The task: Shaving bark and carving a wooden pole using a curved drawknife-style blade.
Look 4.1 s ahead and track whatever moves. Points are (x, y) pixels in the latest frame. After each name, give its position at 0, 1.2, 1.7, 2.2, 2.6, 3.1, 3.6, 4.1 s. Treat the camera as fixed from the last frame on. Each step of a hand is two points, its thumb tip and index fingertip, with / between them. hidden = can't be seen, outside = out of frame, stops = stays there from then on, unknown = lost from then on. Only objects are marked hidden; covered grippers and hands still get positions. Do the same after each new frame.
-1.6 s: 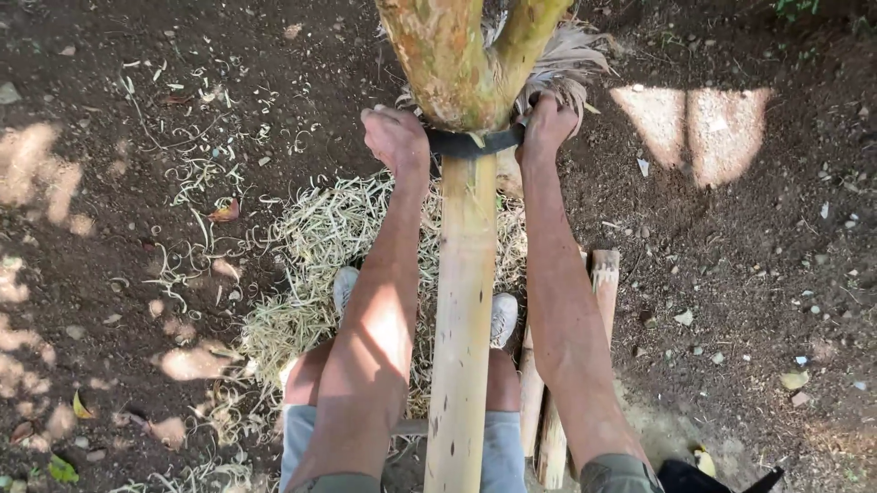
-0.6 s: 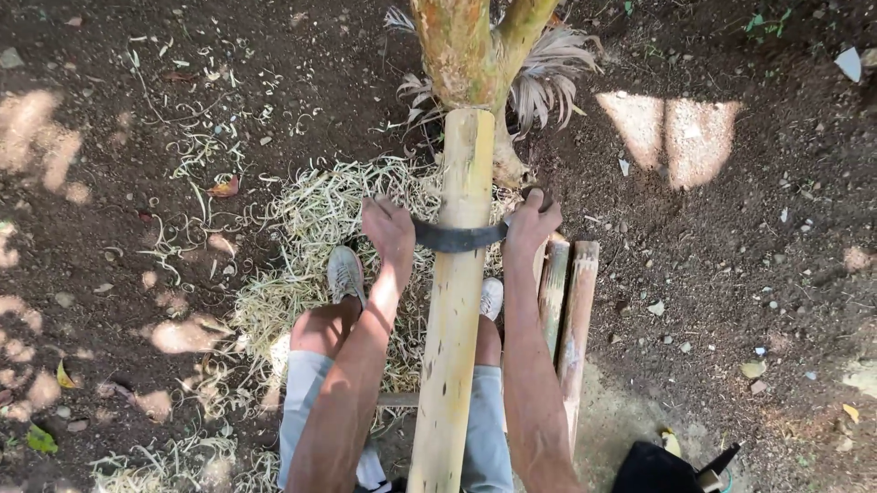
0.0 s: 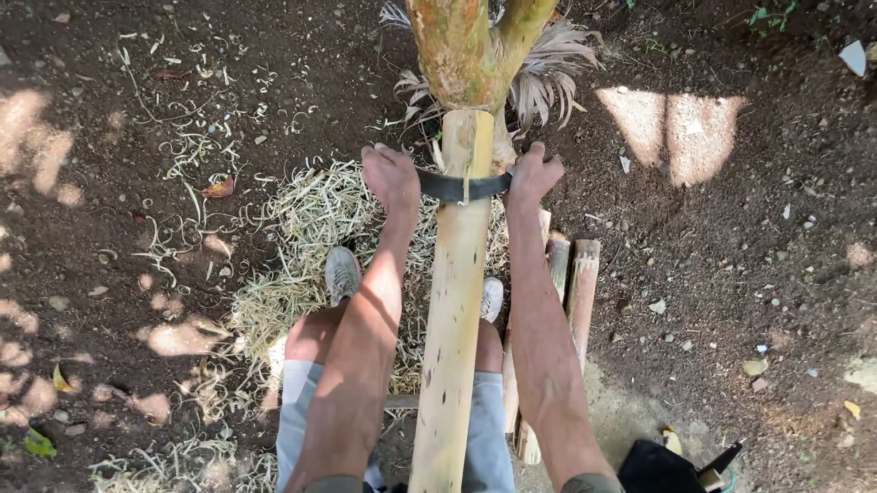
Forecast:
curved sickle blade: (465, 189) (469, 175) (471, 120) (471, 155) (478, 133) (471, 175) (468, 179) (473, 135)
left hand: (383, 145)/(391, 159) (385, 133)/(396, 144) (386, 72)/(395, 88) (383, 102)/(391, 114) (390, 78)/(396, 89) (385, 133)/(395, 142) (381, 139)/(391, 151) (385, 96)/(394, 110)
right hand: (538, 141)/(531, 150) (548, 123)/(542, 122) (550, 76)/(542, 78) (544, 114)/(534, 116) (548, 93)/(539, 96) (547, 126)/(540, 130) (547, 124)/(541, 132) (556, 74)/(548, 87)

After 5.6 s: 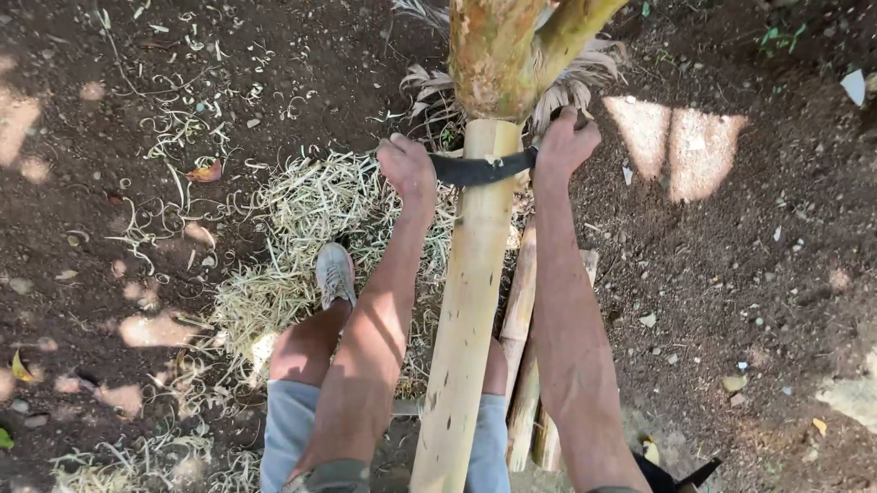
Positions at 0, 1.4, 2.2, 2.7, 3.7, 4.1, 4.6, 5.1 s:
curved sickle blade: (481, 171) (478, 205) (490, 125) (477, 177) (486, 154) (488, 114) (478, 173) (512, 350)
long shaved bamboo pole: (465, 329) (465, 329) (465, 329) (465, 329) (465, 329) (465, 329) (465, 329) (473, 375)
left hand: (396, 135)/(408, 149) (401, 176)/(413, 185) (404, 82)/(413, 98) (398, 148)/(414, 155) (405, 126)/(414, 136) (406, 80)/(413, 91) (408, 147)/(406, 153) (454, 450)/(462, 419)
right hand: (573, 105)/(566, 115) (562, 147)/(560, 154) (590, 71)/(586, 84) (566, 113)/(565, 120) (584, 79)/(584, 92) (595, 55)/(587, 73) (570, 114)/(572, 122) (559, 313)/(551, 312)

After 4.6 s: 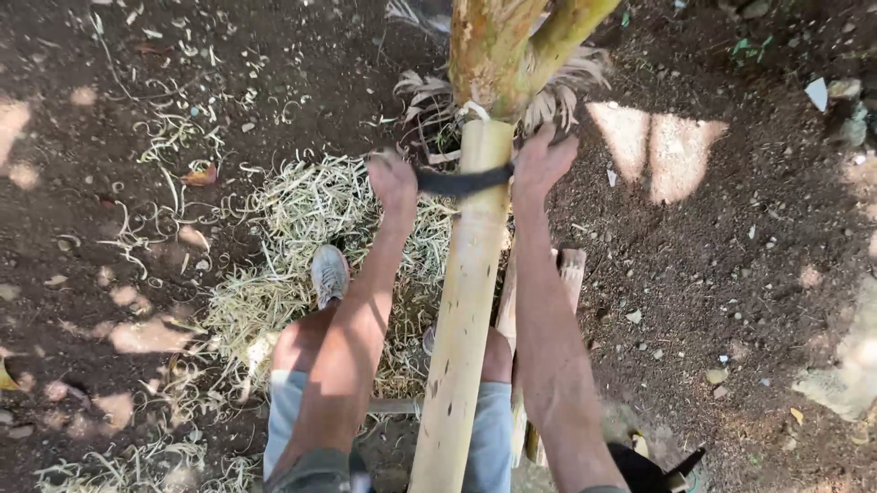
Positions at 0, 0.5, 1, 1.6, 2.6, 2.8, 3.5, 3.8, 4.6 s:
curved sickle blade: (465, 182) (501, 355) (501, 379) (505, 381) (483, 218) (481, 201) (481, 176) (483, 157) (480, 171)
long shaved bamboo pole: (462, 329) (460, 365) (465, 391) (461, 366) (464, 324) stops
left hand: (396, 158)/(394, 163) (445, 454)/(453, 424) (480, 487)/(467, 451) (492, 343)/(444, 289) (421, 166)/(430, 184) (406, 150)/(419, 165) (402, 124)/(412, 142) (400, 104)/(405, 115) (405, 122)/(410, 138)
right hand: (550, 125)/(552, 133) (546, 317)/(538, 316) (558, 337)/(546, 335) (565, 340)/(554, 337) (564, 186)/(558, 184) (562, 165)/(552, 172) (561, 135)/(550, 143) (564, 113)/(550, 124) (552, 138)/(542, 143)

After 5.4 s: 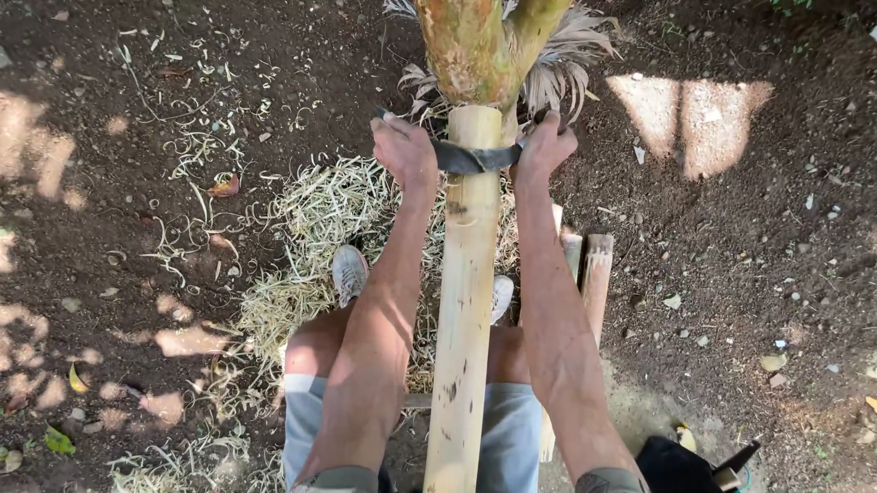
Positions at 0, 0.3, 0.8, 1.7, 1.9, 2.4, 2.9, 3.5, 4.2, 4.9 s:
curved sickle blade: (476, 160) (479, 125) (473, 165) (473, 162) (473, 148) (475, 113) (471, 140) (471, 168) (472, 117) (469, 99)
left hand: (391, 115)/(400, 127) (388, 75)/(398, 91) (390, 127)/(399, 139) (386, 129)/(401, 143) (385, 110)/(397, 127) (390, 69)/(400, 86) (393, 107)/(406, 120) (389, 145)/(405, 155) (387, 83)/(401, 97) (383, 56)/(394, 72)
right hand: (552, 114)/(542, 121) (560, 74)/(547, 85) (551, 110)/(540, 119) (555, 98)/(549, 111) (554, 80)/(551, 94) (554, 50)/(554, 59) (553, 86)/(549, 97) (547, 105)/(552, 116) (562, 49)/(561, 63) (563, 43)/(561, 63)

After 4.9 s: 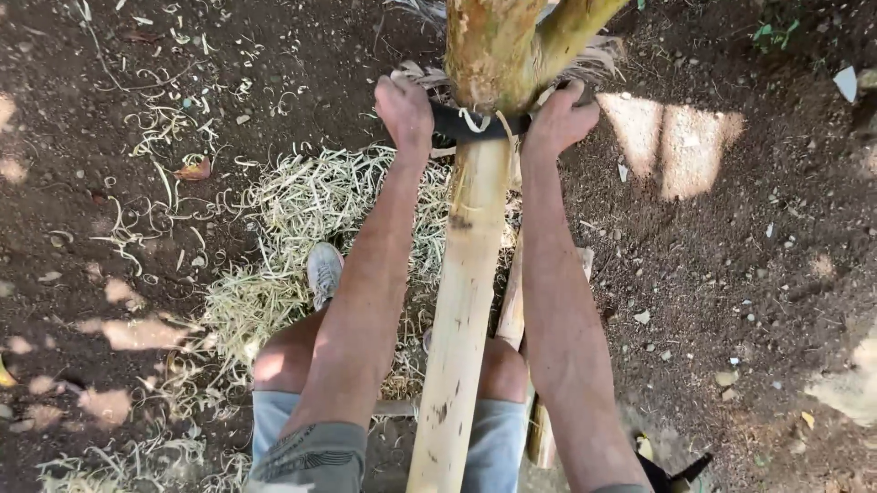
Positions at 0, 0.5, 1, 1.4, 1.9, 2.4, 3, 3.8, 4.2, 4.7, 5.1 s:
curved sickle blade: (481, 126) (474, 217) (477, 207) (482, 184) (481, 147) (478, 137) (464, 238) (472, 262) (475, 245) (495, 197) (497, 164)
long shaved bamboo pole: (459, 326) (459, 326) (459, 326) (459, 326) (459, 326) (459, 326) (462, 349) (475, 373) (479, 352) (490, 313) (490, 313)
left hand: (397, 75)/(406, 91) (393, 183)/(408, 192) (397, 178)/(413, 188) (406, 160)/(419, 174) (398, 110)/(411, 122) (396, 89)/(408, 105) (443, 360)/(431, 340) (492, 405)/(458, 381) (489, 383)/(462, 358) (423, 143)/(429, 157) (422, 109)/(427, 126)
right hand: (582, 81)/(576, 99) (562, 157)/(558, 161) (561, 145)/(564, 153) (571, 114)/(573, 126) (578, 87)/(581, 100) (582, 87)/(580, 100) (546, 197)/(536, 204) (555, 223)/(549, 229) (554, 201)/(543, 205) (577, 156)/(566, 163) (577, 127)/(573, 139)

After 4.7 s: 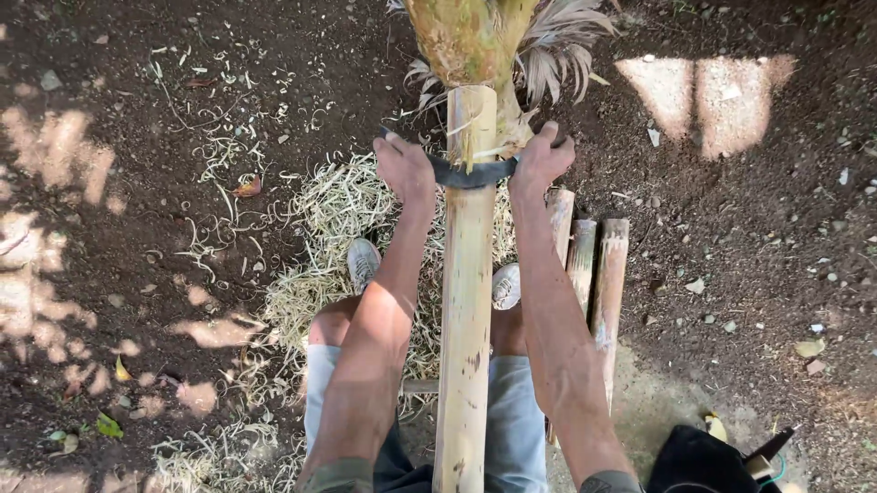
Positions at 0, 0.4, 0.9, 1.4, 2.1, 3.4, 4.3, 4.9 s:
curved sickle blade: (474, 175) (475, 143) (473, 129) (468, 115) (472, 153) (472, 117) (463, 114) (460, 201)
left hand: (391, 131)/(402, 145) (388, 99)/(397, 115) (381, 91)/(394, 106) (380, 85)/(390, 98) (388, 100)/(397, 111) (384, 68)/(396, 82) (369, 66)/(380, 80) (375, 167)/(391, 173)
right hand: (554, 122)/(547, 132) (553, 93)/(555, 107) (553, 71)/(542, 82) (553, 67)/(548, 73) (540, 107)/(536, 118) (541, 73)/(537, 77) (536, 63)/(528, 71) (539, 130)/(531, 136)

